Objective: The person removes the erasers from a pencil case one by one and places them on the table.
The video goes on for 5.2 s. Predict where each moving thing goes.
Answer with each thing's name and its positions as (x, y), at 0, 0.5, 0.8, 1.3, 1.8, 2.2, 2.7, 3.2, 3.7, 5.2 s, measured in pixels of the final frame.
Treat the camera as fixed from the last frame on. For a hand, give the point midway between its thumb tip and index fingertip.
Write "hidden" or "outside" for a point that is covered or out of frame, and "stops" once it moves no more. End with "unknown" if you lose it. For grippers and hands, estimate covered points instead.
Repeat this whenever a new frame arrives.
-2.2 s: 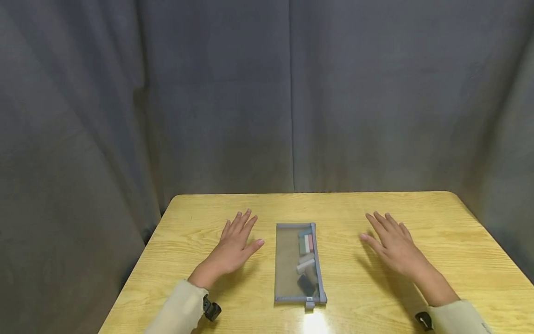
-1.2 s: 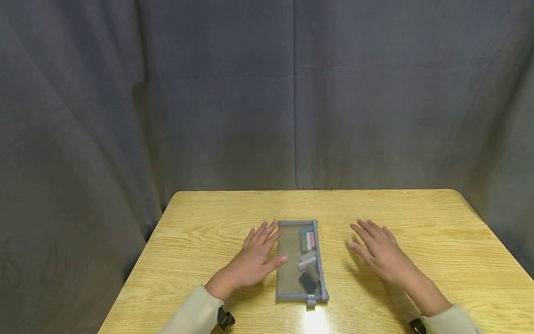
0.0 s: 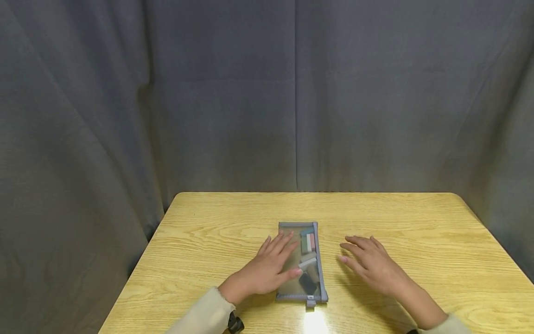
right hand: (337, 247) (332, 252) (330, 256) (328, 259) (326, 262) (325, 264) (323, 269) (324, 275) (325, 282) (325, 291)

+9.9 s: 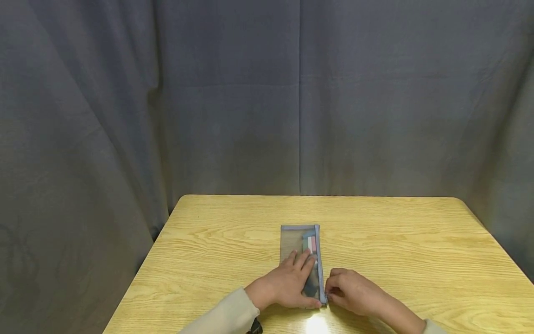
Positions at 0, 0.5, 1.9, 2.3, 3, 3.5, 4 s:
right hand: (324, 290) (325, 292) (325, 290) (325, 286) (324, 280) (325, 277) (325, 272)

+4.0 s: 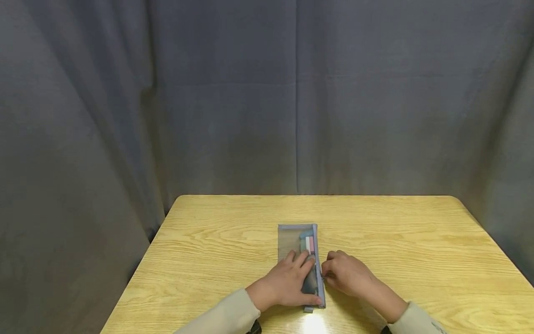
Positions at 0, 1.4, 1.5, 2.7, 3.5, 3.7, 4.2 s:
right hand: (322, 273) (322, 263) (322, 263) (321, 256) (320, 250) (321, 249) (320, 245)

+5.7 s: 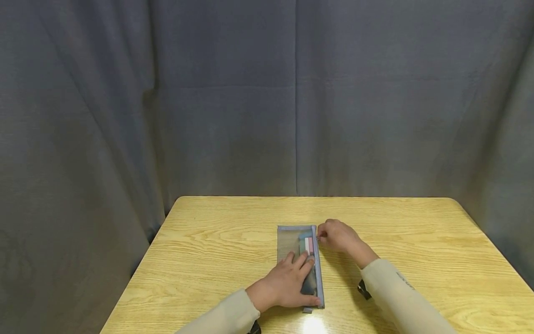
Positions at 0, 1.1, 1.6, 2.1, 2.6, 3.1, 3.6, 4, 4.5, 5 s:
right hand: (318, 235) (318, 228) (318, 227) (318, 224) (318, 224) (318, 225) (317, 223) (318, 223) (319, 229) (323, 235)

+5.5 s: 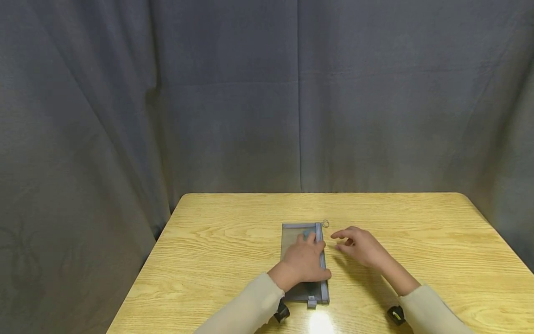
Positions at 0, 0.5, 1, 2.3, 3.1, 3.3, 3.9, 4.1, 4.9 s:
left hand: (325, 253) (321, 249) (318, 246) (313, 253) (300, 251) stops
right hand: (331, 238) (328, 245) (325, 252) (327, 260) (327, 260) (327, 260) (325, 260) (326, 260) (321, 242)

